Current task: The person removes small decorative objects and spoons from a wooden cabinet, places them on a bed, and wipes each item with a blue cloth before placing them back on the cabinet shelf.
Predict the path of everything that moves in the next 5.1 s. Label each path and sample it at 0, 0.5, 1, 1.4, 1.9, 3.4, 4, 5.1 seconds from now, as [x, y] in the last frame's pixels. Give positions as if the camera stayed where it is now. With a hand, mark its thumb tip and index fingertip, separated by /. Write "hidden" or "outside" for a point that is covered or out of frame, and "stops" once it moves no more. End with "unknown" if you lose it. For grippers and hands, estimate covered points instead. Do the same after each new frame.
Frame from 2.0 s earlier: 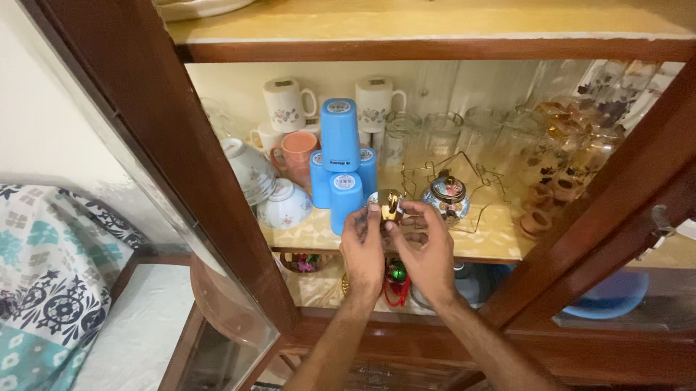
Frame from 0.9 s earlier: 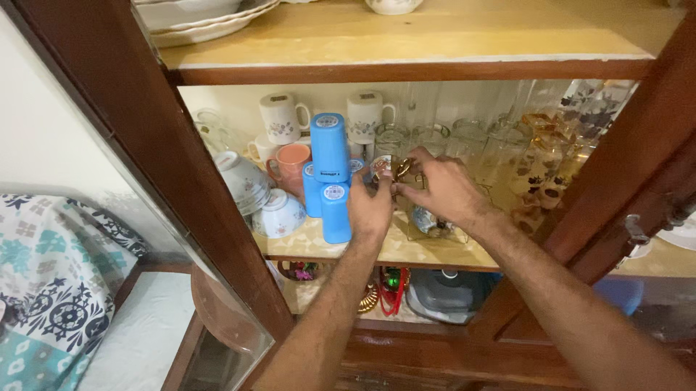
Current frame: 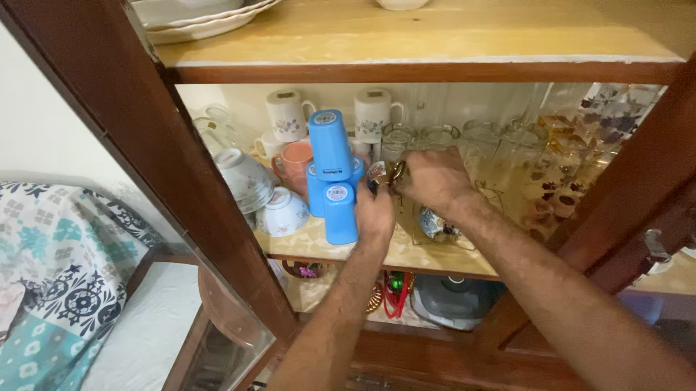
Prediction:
small gold-trimmed decorative teacup: [384, 174] [385, 191] [394, 201] [399, 196] [409, 192] [395, 183] [393, 185] [417, 185]
left hand: [382, 184]/[366, 174] [382, 193]/[369, 188] [384, 203]/[383, 204] [398, 211]/[391, 205] [410, 214]/[395, 201] [392, 188]/[391, 192] [405, 202]/[381, 196] [434, 197]/[424, 203]
right hand: [398, 192]/[406, 175] [396, 200]/[410, 175] [407, 183]/[411, 185] [445, 177]/[449, 159] [464, 176]/[470, 159] [409, 170]/[405, 162] [420, 173]/[398, 164] [481, 170]/[485, 152]

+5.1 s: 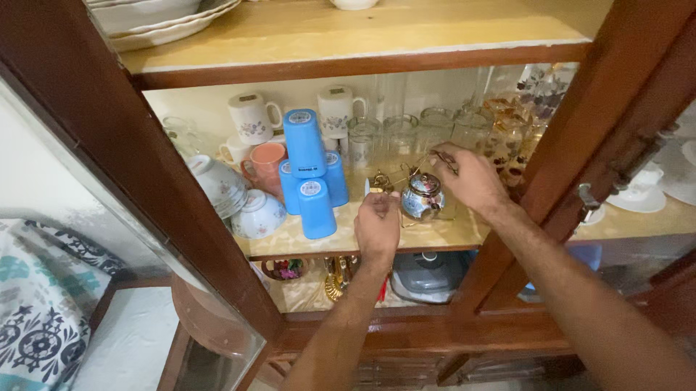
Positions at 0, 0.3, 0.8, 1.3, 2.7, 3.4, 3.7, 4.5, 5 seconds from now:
small gold-trimmed decorative teacup: [378, 186] [378, 185] [375, 196] [401, 193] stops
left hand: [396, 195]/[388, 202] [387, 196]/[385, 199] [385, 208]/[378, 212] [399, 309]/[390, 303] unknown
right hand: [435, 165]/[437, 148] [446, 174]/[434, 152] [440, 186]/[441, 161] [419, 324]/[412, 297] unknown

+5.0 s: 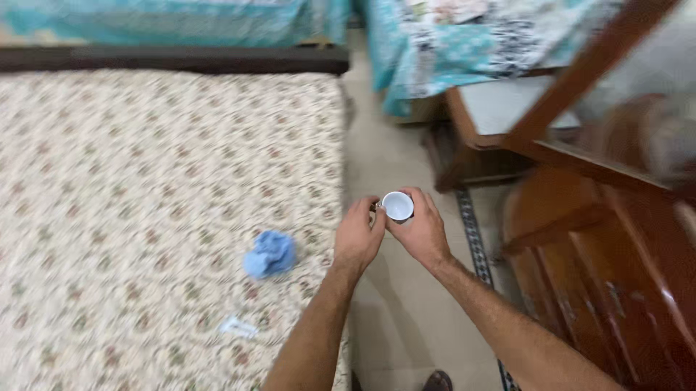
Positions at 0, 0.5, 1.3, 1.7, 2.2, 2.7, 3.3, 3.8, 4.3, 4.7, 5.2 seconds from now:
small gold-trimmed decorative teacup: [397, 206] [635, 239] outside outside outside outside outside outside hidden hidden hidden
left hand: [383, 209]/[377, 199] [590, 225]/[573, 215] outside outside outside outside outside [651, 203]/[659, 175] [481, 220]/[475, 191] [365, 276]/[349, 248] outside
right hand: [385, 216]/[401, 193] [581, 237]/[617, 224] outside outside outside outside outside [659, 213]/outside [494, 226]/[497, 191] [373, 278]/[360, 245] outside

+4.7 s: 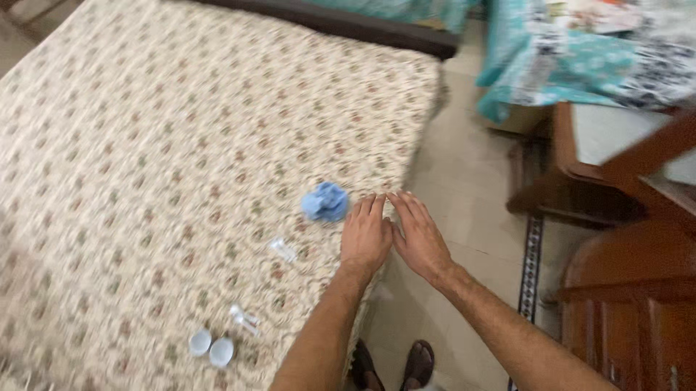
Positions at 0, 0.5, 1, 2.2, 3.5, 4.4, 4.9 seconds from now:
small gold-trimmed decorative teacup: [222, 352] [222, 352] [222, 352] [246, 267] [270, 227] [243, 232] [189, 205]
blue cloth: [325, 202] [325, 202] [325, 202] [325, 202] [295, 217] [283, 238] [186, 191]
left hand: [386, 223]/[381, 195] [247, 286]/[231, 268] [201, 354]/[180, 350] [260, 272]/[236, 269] [288, 227]/[261, 209] [257, 257]/[230, 219] [194, 205]/[199, 194]
right hand: [393, 226]/[391, 193] [251, 289]/[234, 264] [202, 353]/[178, 341] [254, 273]/[251, 267] [276, 205]/[288, 209] [241, 223]/[252, 232] [194, 198]/[196, 164]

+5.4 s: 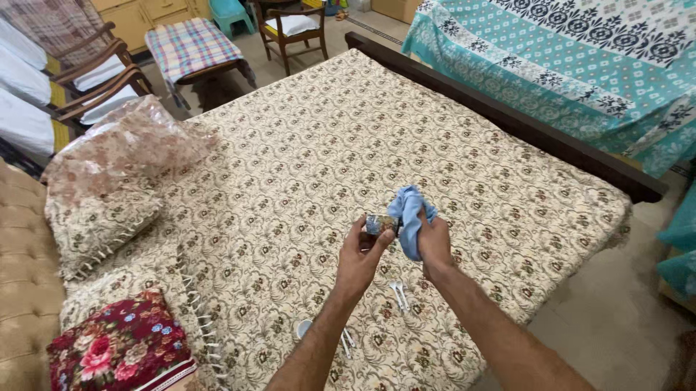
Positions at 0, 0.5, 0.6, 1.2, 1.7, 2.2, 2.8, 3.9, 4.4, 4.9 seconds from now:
small gold-trimmed decorative teacup: [380, 225] [385, 224] [387, 226] [413, 220] [398, 235] [392, 221] [385, 219] [374, 196] [376, 211] [365, 203]
blue cloth: [410, 218] [408, 217] [421, 219] [430, 215] [415, 221] [409, 214] [401, 215] [397, 219] [397, 222] [397, 214]
left hand: [390, 234]/[365, 218] [398, 233]/[375, 215] [402, 243]/[375, 214] [432, 241]/[401, 213] [411, 245]/[399, 229] [407, 241]/[384, 215] [399, 237]/[381, 214] [377, 213]/[360, 188] [382, 216]/[371, 203] [356, 208]/[367, 206]
right hand: [418, 207]/[405, 218] [405, 210]/[405, 210] [406, 218]/[417, 219] [428, 204]/[413, 214] [415, 235]/[413, 210] [412, 212]/[405, 201] [405, 206]/[396, 206] [401, 193]/[386, 198] [392, 203]/[388, 215] [413, 199]/[403, 197]

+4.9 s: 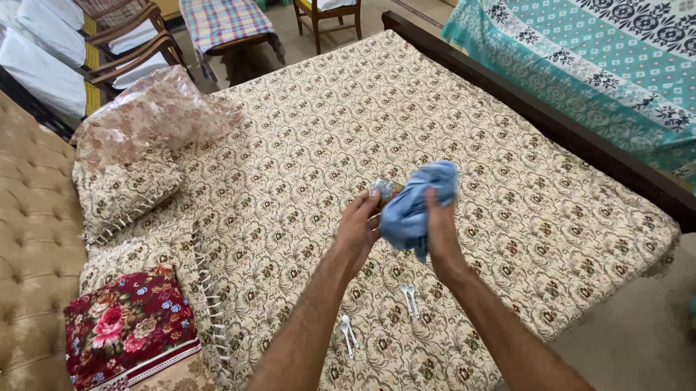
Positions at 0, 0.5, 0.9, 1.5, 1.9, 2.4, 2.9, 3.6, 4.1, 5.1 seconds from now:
small gold-trimmed decorative teacup: [384, 192] [381, 202] [367, 209] [387, 217] [391, 211] [387, 219] [387, 234] [396, 211] [386, 224] [382, 226]
blue cloth: [415, 207] [426, 196] [379, 200] [408, 259] [402, 250] [397, 218] [428, 198] [421, 212] [410, 223] [416, 233]
left hand: [374, 196]/[385, 196] [387, 202]/[374, 202] [384, 210]/[365, 190] [392, 233]/[389, 198] [393, 232]/[391, 196] [403, 238]/[392, 217] [412, 258]/[394, 231] [409, 220]/[390, 197] [404, 241]/[394, 216] [401, 239]/[390, 215]
right hand: [435, 194]/[425, 191] [430, 182]/[429, 200] [383, 212]/[390, 181] [399, 203]/[397, 220] [407, 200]/[401, 214] [401, 206]/[398, 198] [439, 185]/[441, 181] [418, 214]/[408, 214] [404, 217]/[405, 223] [410, 215]/[401, 219]

